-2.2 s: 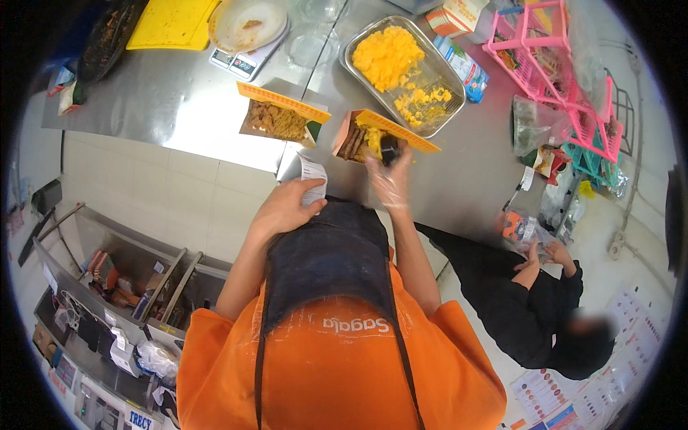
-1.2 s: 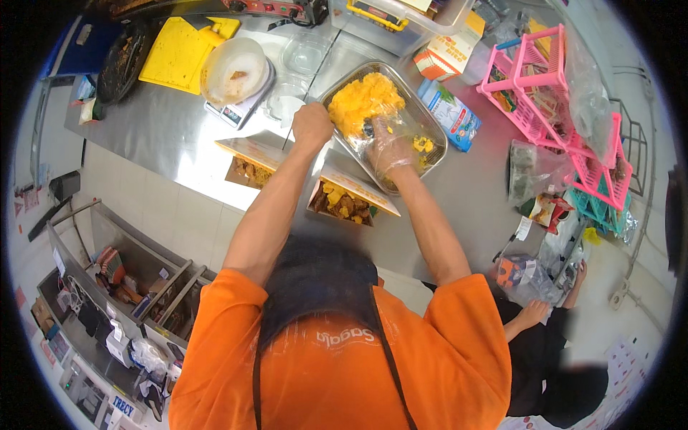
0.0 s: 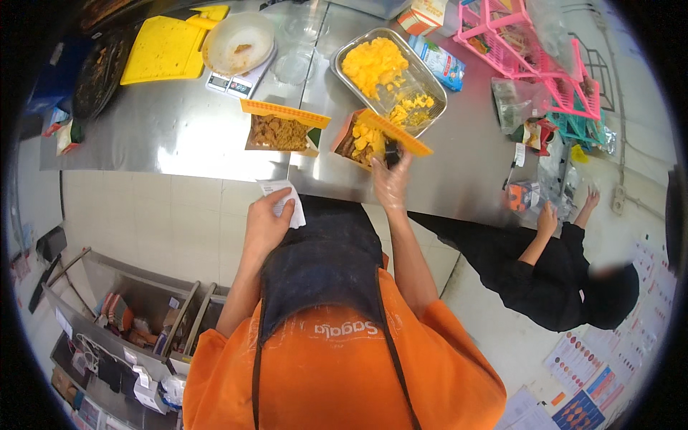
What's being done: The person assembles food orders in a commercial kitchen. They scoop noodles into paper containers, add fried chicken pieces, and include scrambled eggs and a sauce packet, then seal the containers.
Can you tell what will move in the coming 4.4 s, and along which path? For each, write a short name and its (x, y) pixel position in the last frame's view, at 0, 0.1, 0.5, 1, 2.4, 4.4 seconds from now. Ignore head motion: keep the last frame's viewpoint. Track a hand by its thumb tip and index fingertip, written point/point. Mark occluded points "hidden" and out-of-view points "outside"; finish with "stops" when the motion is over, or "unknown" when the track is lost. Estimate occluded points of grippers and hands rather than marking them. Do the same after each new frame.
white paper order receipt: (284, 201) (283, 205) (228, 159) (295, 119) (448, 159) (465, 155)
black serving spoon: (392, 154) (414, 159) (417, 83) stops
orange paper box of noodles with scrambled egg: (372, 141) (372, 141) (372, 141) (402, 159) (506, 163) (506, 163)
orange paper box of noodles and chicken: (282, 129) (282, 129) (282, 129) (340, 146) (467, 142) (479, 152)
left hand: (292, 201)/(288, 190) (289, 200)/(286, 190) (245, 153)/(236, 146) (301, 142)/(298, 128) (425, 172)/(428, 146) (445, 124)/(443, 120)
right hand: (375, 157)/(404, 143) (398, 155)/(420, 146) (437, 141)/(447, 143) (417, 174)/(419, 177) (455, 162)/(455, 160) (587, 134)/(593, 134)

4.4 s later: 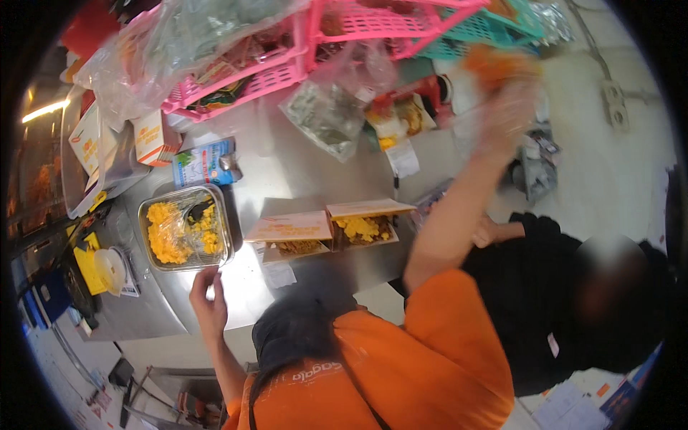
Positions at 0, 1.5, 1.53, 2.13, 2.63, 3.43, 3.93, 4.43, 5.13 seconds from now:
orange sauce packet: (497, 64) (227, 367) (225, 374) outside outside (122, 405) (81, 366) (45, 314) (21, 230)
left hand: (216, 278)/(215, 271) (216, 370)/(214, 363) (218, 380)/(216, 374) outside outside (123, 404)/(123, 403) (81, 366)/(81, 366) (45, 314)/(45, 312) (22, 228)/(23, 227)
right hand: (483, 69)/(498, 57) (205, 367)/(206, 359) (205, 373)/(206, 366) outside outside (121, 407)/(121, 404) (79, 365)/(79, 363) (42, 312)/(44, 312) unknown

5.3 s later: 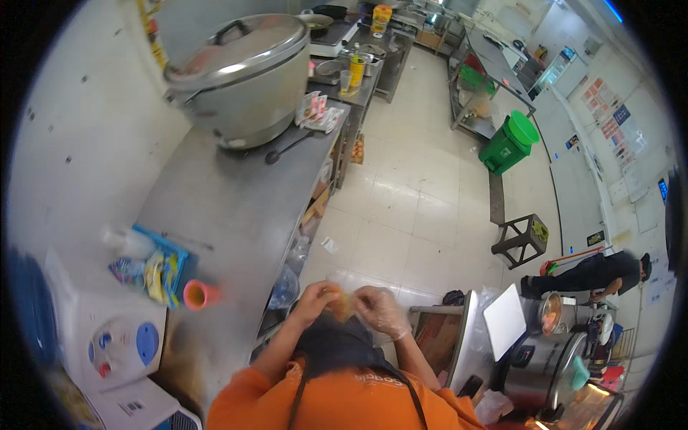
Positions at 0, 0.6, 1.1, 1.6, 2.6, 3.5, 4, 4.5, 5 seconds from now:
orange sauce packet: (341, 304) (420, 128) (431, 76) (454, 69) (471, 56) (449, 131) (415, 276) outside outside
black-handled scissors: hidden hidden (516, 90) (516, 90) (483, 68) (447, 119) (403, 246) outside outside
left hand: (339, 297)/(341, 294) (416, 128)/(416, 129) (428, 72)/(428, 73) (452, 65)/(452, 66) (469, 54)/(468, 55) (449, 121)/(445, 126) (416, 257)/(411, 261) outside outside
right hand: (356, 302)/(357, 298) (433, 121)/(432, 123) (466, 84)/(466, 87) (519, 101)/(520, 101) (487, 74)/(482, 73) (458, 119)/(453, 121) (419, 237)/(402, 246) outside outside

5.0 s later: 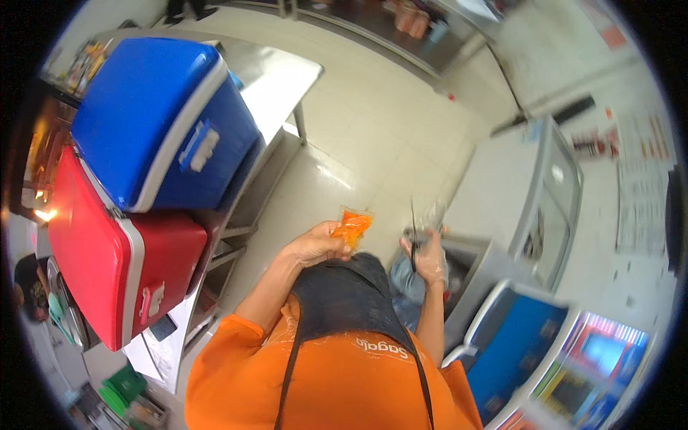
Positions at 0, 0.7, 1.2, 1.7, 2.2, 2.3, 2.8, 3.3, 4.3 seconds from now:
orange sauce packet: (353, 227) (309, 31) outside (171, 0) (120, 19) (117, 18) (104, 41) (102, 50) (101, 52)
black-handled scissors: (414, 234) (330, 7) outside (150, 24) (116, 52) stops
left hand: (350, 249)/(357, 239) (318, 30)/(315, 30) outside outside (121, 15)/(123, 17) (115, 18)/(119, 19) (104, 39)/(106, 40) (103, 49)/(105, 48) (105, 42)/(108, 40)
right hand: (404, 243)/(427, 232) (343, 11)/(341, 6) outside (155, 17)/(153, 19) (123, 16)/(118, 21) (118, 17)/(113, 21) (104, 39)/(105, 41) (101, 45)/(100, 47) (100, 51)/(102, 51)

